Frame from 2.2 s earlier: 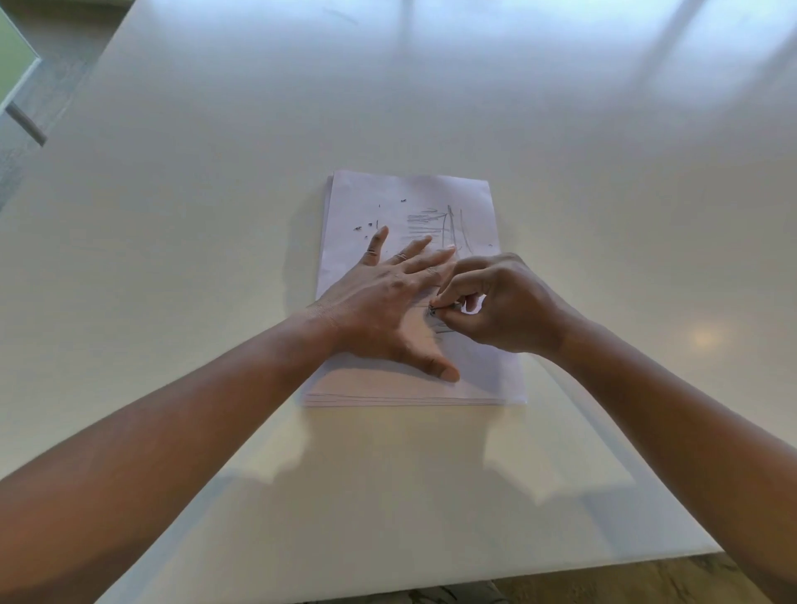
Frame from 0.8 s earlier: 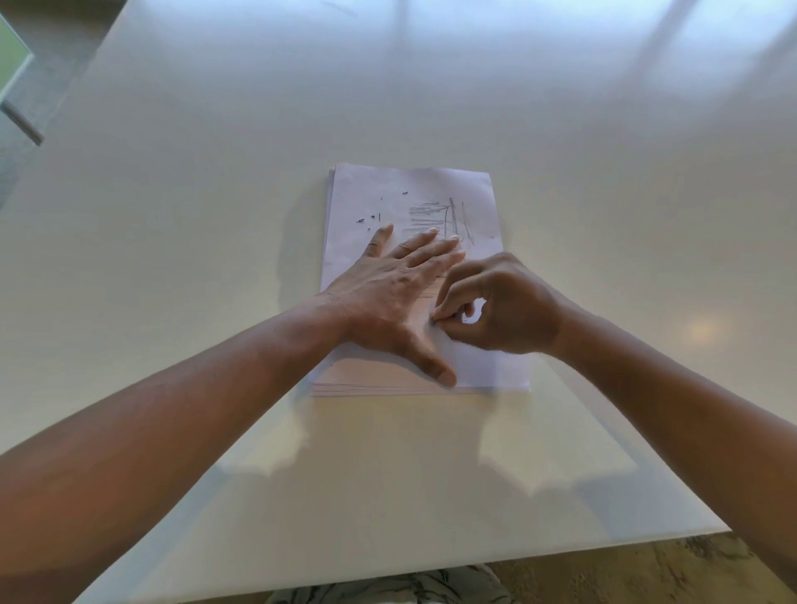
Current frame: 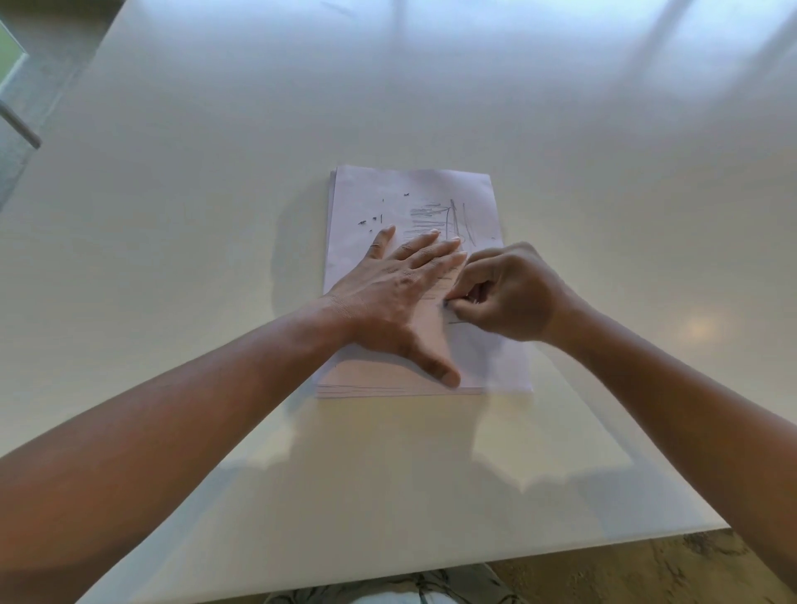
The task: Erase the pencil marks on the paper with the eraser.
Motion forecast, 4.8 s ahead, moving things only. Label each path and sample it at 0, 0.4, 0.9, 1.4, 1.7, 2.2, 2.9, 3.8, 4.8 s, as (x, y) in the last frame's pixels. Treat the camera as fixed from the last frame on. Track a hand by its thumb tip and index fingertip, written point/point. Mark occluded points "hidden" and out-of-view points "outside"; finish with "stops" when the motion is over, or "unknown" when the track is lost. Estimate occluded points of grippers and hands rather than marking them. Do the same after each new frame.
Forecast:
small dark eraser: (446, 303) (454, 302) (454, 319) (465, 307) (463, 315) (465, 311) (469, 325) (451, 328) (432, 304)
right hand: (456, 300)/(455, 304) (465, 301)/(464, 302) (467, 320)/(462, 322) (479, 308)/(471, 311) (475, 312)/(471, 317) (476, 304)/(471, 314) (469, 310)/(472, 322) (456, 319)/(455, 324) (442, 307)/(444, 307)

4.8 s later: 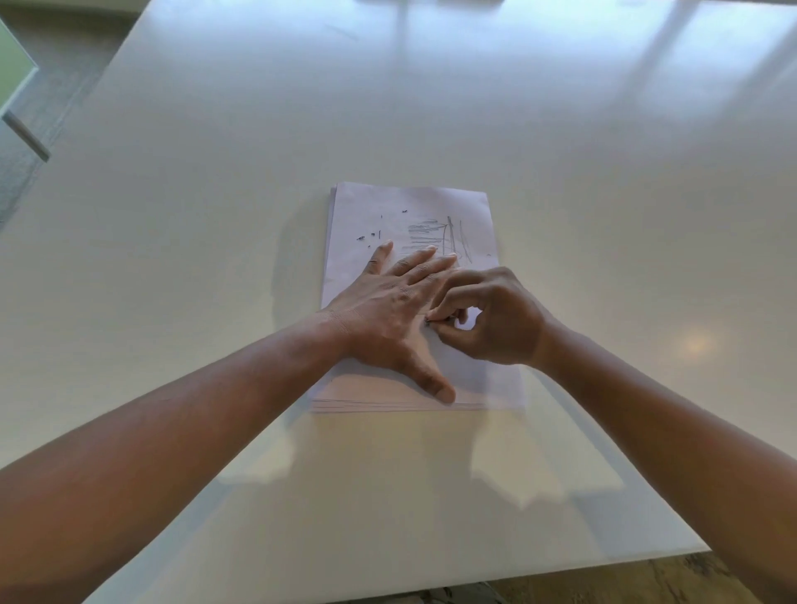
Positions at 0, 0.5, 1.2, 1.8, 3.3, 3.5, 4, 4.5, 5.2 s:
small dark eraser: (428, 320) (423, 320) (467, 335) (448, 322) (426, 256) (422, 246) (422, 222) (412, 231) (411, 226)
left hand: (454, 393)/(459, 259) (455, 395)/(462, 262) (451, 393)/(465, 268) (455, 393)/(462, 262) (444, 174)/(430, 195) (429, 170)/(424, 184) (404, 192)/(431, 200) (394, 205)/(436, 181) (400, 202)/(437, 184)
right hand: (438, 323)/(440, 323) (433, 323)/(433, 323) (478, 338)/(475, 336) (451, 322)/(454, 324) (432, 257)/(429, 256) (427, 245)/(424, 245) (427, 225)/(426, 225) (421, 230)/(414, 230) (418, 226)/(412, 227)

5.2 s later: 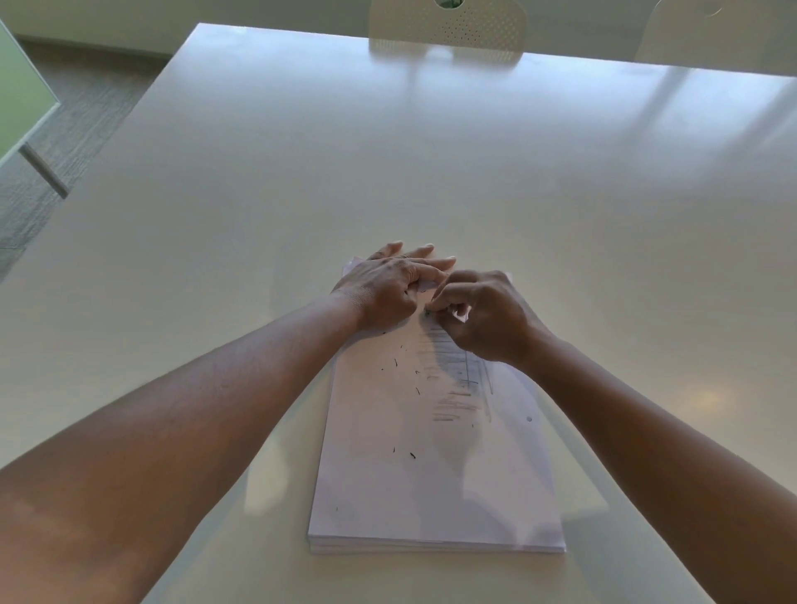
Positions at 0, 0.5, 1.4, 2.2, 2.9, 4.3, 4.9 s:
small dark eraser: (428, 311) (426, 323) (440, 305) (433, 308) (426, 328) (444, 325) (457, 299)
left hand: (416, 281)/(456, 263) (413, 282)/(455, 262) (416, 283)/(458, 266) (419, 284)/(458, 270) (417, 284)/(458, 268) (440, 284)/(461, 278) (442, 285)/(462, 279)
right hand: (436, 312)/(430, 313) (435, 326)/(429, 324) (449, 303)/(439, 303) (443, 304)/(431, 306) (439, 324)/(431, 326) (453, 327)/(447, 328) (467, 300)/(458, 301)

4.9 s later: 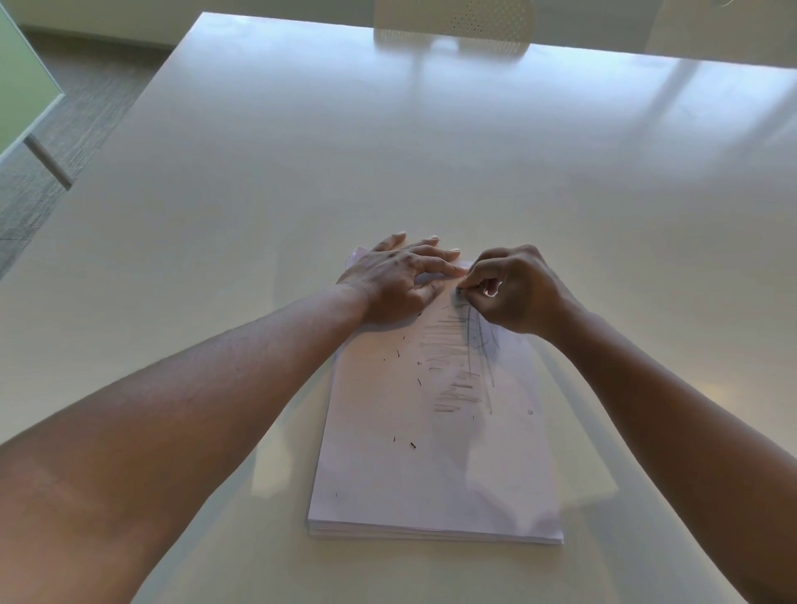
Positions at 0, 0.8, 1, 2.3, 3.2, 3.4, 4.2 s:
small dark eraser: (461, 290) (462, 295) (462, 310) (461, 294) (472, 301) stops
right hand: (470, 292)/(462, 293) (472, 295)/(463, 298) (470, 308)/(463, 312) (479, 291)/(468, 300) stops

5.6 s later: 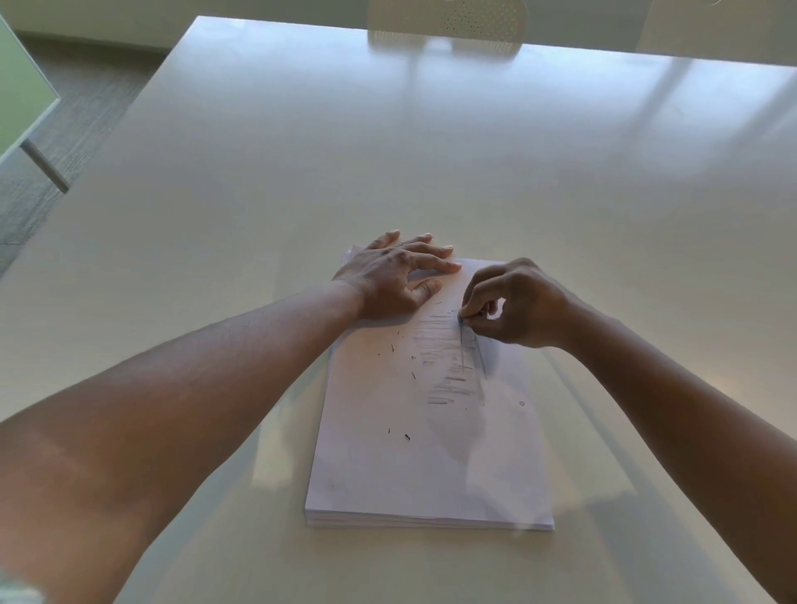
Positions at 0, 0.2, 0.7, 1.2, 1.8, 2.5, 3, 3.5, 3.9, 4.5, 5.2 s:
small dark eraser: (461, 318) (462, 337) (463, 334) (462, 311) (456, 299) (443, 297) (440, 308) (448, 304) (448, 303) (449, 304) (422, 333)
left hand: (440, 277)/(458, 264) (441, 278)/(458, 265) (441, 279)/(459, 264) (439, 278)/(458, 265) (443, 277)/(458, 265) (443, 276)/(457, 263) (441, 275)/(459, 263) (439, 277)/(459, 267) (437, 291)/(457, 264) (444, 381)/(453, 273) (449, 394)/(442, 275)
right hand: (467, 322)/(465, 320) (472, 340)/(464, 340) (472, 338)/(469, 336) (470, 313)/(467, 314) (464, 299)/(463, 302) (448, 298)/(443, 297) (450, 308)/(444, 309) (456, 302)/(450, 305) (454, 301)/(449, 307) (457, 300)/(449, 307) (436, 329)/(430, 333)

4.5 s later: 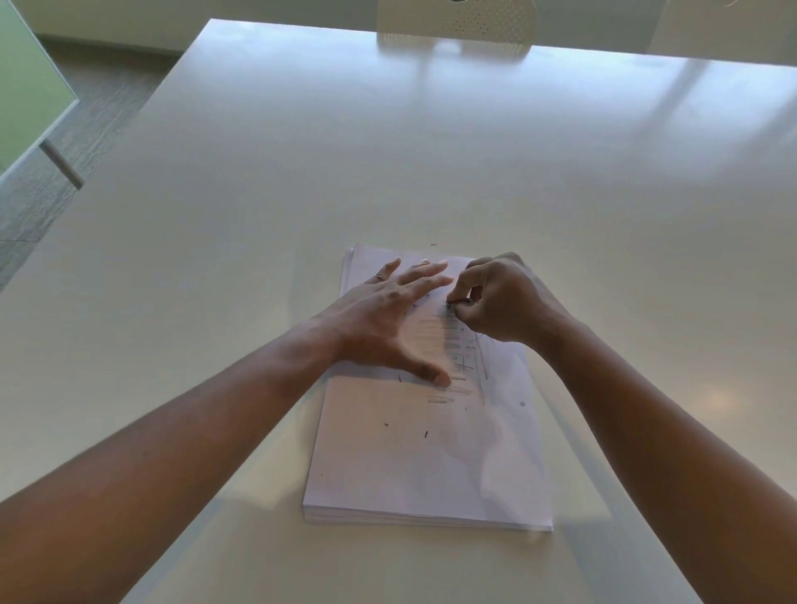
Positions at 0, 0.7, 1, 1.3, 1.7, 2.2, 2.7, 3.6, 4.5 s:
small dark eraser: (450, 304) (422, 332) (418, 337) (419, 318) (419, 314) (414, 339) (426, 369) (426, 331) (432, 327)
left hand: (443, 381)/(454, 273) (447, 393)/(444, 275) stops
right hand: (458, 300)/(450, 307) (437, 328)/(430, 332) (430, 338)/(426, 341) (430, 320)/(423, 320) (428, 313)/(418, 312) (424, 339)/(419, 341) (432, 367)/(432, 362) (435, 335)/(432, 334) (440, 329)/(438, 328)

